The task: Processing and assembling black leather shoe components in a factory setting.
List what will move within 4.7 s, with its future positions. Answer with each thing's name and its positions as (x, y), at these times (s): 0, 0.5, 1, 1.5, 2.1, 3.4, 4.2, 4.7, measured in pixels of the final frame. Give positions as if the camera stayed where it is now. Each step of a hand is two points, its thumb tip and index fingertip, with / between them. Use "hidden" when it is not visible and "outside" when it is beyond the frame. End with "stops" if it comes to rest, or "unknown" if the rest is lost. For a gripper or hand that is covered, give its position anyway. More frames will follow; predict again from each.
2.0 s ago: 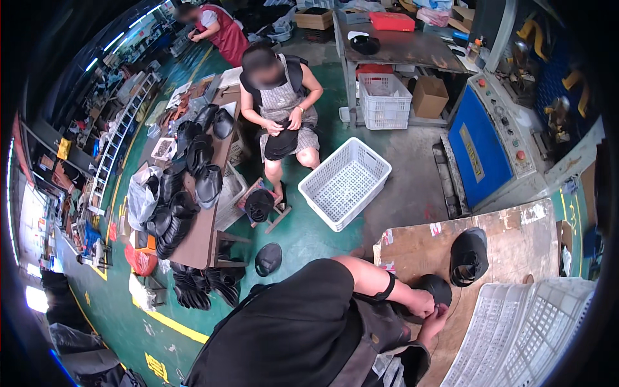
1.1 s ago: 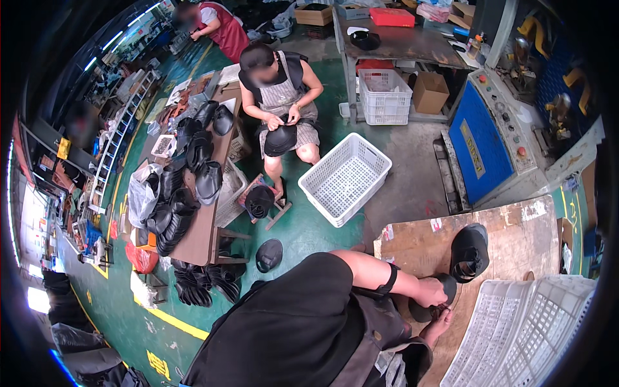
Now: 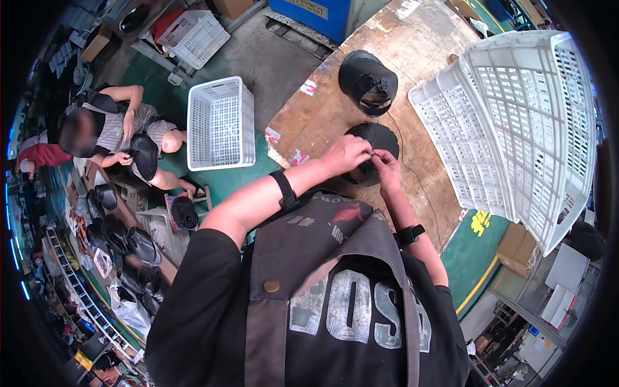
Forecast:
black laced leather shoe upper: (372, 147) (372, 141) (367, 140) (365, 142) (364, 153) (360, 169) (365, 145) (375, 119)
left hand: (365, 157)/(366, 152) (368, 151)/(365, 149) (361, 148)/(359, 146) (358, 151)/(354, 151) (354, 140)/(354, 139) (342, 145)/(348, 150) (335, 123)/(342, 111) (329, 131)/(343, 111)
right hand: (371, 156)/(371, 152) (370, 151)/(370, 148) (369, 151)/(367, 148) (364, 153)/(363, 153) (355, 162)/(358, 164) (375, 147)/(376, 147) (403, 140)/(406, 135) (402, 138)/(397, 125)

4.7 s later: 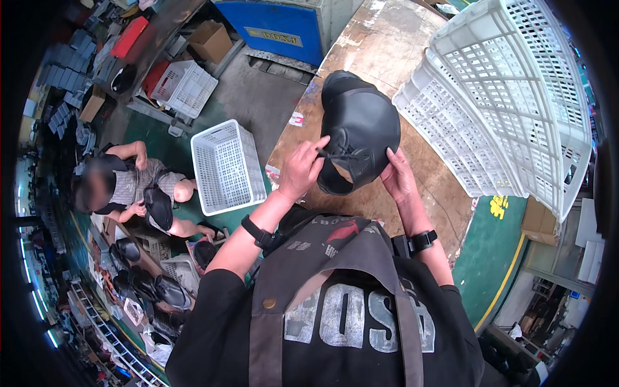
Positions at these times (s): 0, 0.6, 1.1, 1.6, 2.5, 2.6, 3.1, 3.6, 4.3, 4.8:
black laced leather shoe upper: (360, 137) (353, 140) (311, 132) (346, 147) (332, 140) (333, 148) (375, 176) (395, 189) (387, 191) (367, 177)
stack of black leather shoe uppers: (341, 83) (341, 83) (341, 83) (341, 83) (341, 83) (341, 83) (341, 83) (353, 90) (343, 91) (344, 89)
left hand: (319, 159)/(327, 138) (309, 176)/(315, 147) (326, 150)/(326, 142) (321, 149)/(332, 139) (333, 157)/(340, 151) (331, 155)/(337, 148) (350, 170)/(350, 168) (354, 140)/(357, 131) (349, 134)/(348, 124) (286, 131)/(293, 130)
right hand: (390, 149)/(383, 137) (379, 160)/(375, 146) (351, 180)/(342, 161) (349, 174)/(342, 164) (342, 179)/(339, 168) (351, 169)/(354, 155) (377, 181)/(373, 173) (402, 193)/(401, 186) (391, 193)/(390, 187) (369, 177)/(365, 171)

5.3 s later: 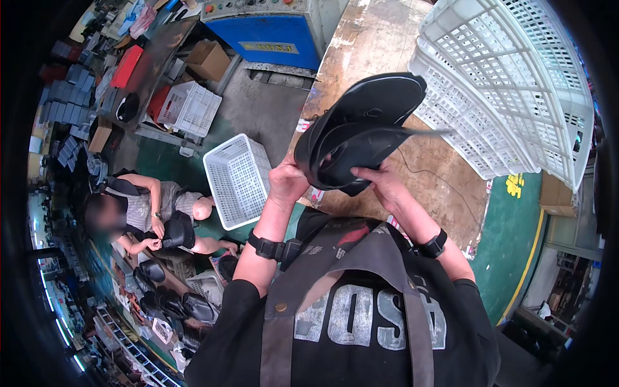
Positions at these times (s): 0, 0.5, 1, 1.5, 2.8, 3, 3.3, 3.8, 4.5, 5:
black laced leather shoe upper: (360, 158) (363, 186) (381, 142) (363, 175) (284, 200) (258, 214) hidden hidden hidden hidden
stack of black leather shoe uppers: (368, 104) (320, 147) (364, 94) (318, 139) (300, 169) (284, 180) (250, 220) (230, 249) (255, 191) (248, 174)
left hand: (299, 173)/(312, 166) (308, 154)/(324, 146) (318, 175)/(331, 163) (311, 171)/(317, 152) (289, 223)/(279, 210) (267, 232)/(259, 224) (235, 255)/(227, 249) (219, 270)/(212, 268) (222, 227)/(221, 218) (248, 252)/(250, 246)
right hand: (354, 171)/(354, 151) (370, 170)/(359, 166) (358, 178)/(355, 164) (371, 170)/(365, 162) (288, 183)/(282, 186) (281, 192)/(277, 193) (267, 204)/(266, 204) (313, 197)/(314, 195) (310, 224)/(310, 223) (319, 237)/(320, 234)

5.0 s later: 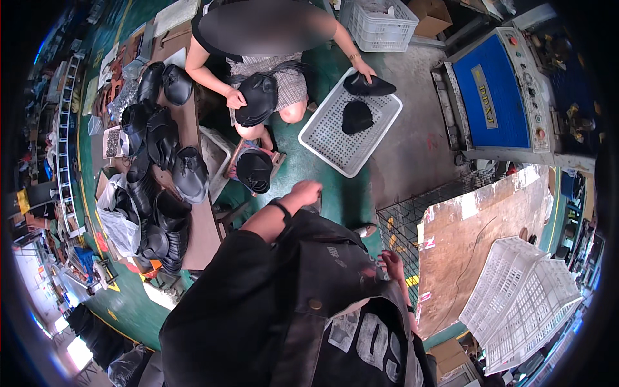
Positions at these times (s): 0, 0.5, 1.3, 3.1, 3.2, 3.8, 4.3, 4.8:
thin black shoelace: (471, 257) (471, 257) (471, 257) hidden (411, 259) (382, 227) (339, 236) (323, 237)
left hand: (315, 195)/(319, 190) (290, 212)/(292, 208) (314, 241)/(316, 235) (409, 273)/(423, 259) (407, 279)/(415, 268) (324, 241)/(327, 232) (324, 265)/(331, 261) (265, 251)/(267, 253)
right hand: (383, 255)/(382, 251) (389, 242)/(388, 239) (405, 261)/(403, 258) (417, 267)/(417, 267) (413, 269)/(412, 269) (398, 254)/(393, 254) (351, 247)/(344, 248) (386, 232)/(386, 234)

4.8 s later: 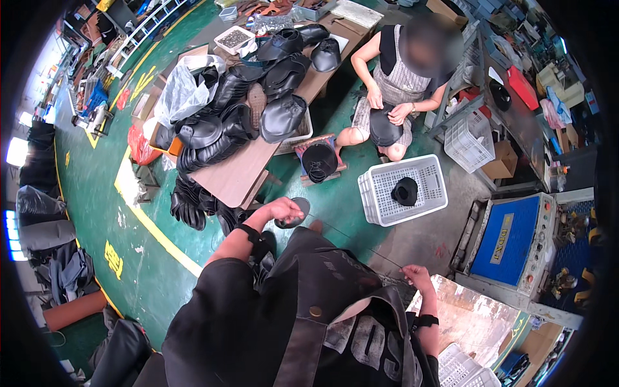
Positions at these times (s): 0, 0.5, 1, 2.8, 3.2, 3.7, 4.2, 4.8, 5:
left hand: (302, 216)/(300, 220) (317, 157)/(316, 164) (379, 80)/(369, 60) (318, 314)/(320, 312) (334, 353)/(334, 352) (337, 379)/(344, 382) (335, 379)/(353, 374) (334, 377)/(351, 373) (339, 374)/(352, 370)
right hand: (404, 269)/(401, 272) (428, 227)/(426, 231) (481, 133)/(491, 130) (280, 345)/(282, 342) (270, 358)/(272, 356) (268, 366)/(269, 364) (250, 380)/(252, 378) outside outside

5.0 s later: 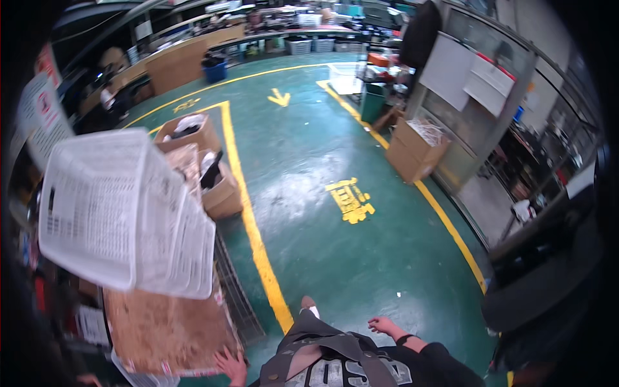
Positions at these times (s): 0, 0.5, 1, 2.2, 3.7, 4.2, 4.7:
left hand: (241, 353)/(225, 346) (221, 317)/(209, 316) (268, 295)/(263, 297) (284, 145)/(283, 148) (273, 113)/(273, 116) (268, 96)/(268, 99) (264, 95)/(264, 98)
right hand: (371, 325)/(369, 323) (357, 270)/(355, 270) (350, 199)/(348, 200) (345, 131)/(346, 133) (308, 94)/(306, 96) stops

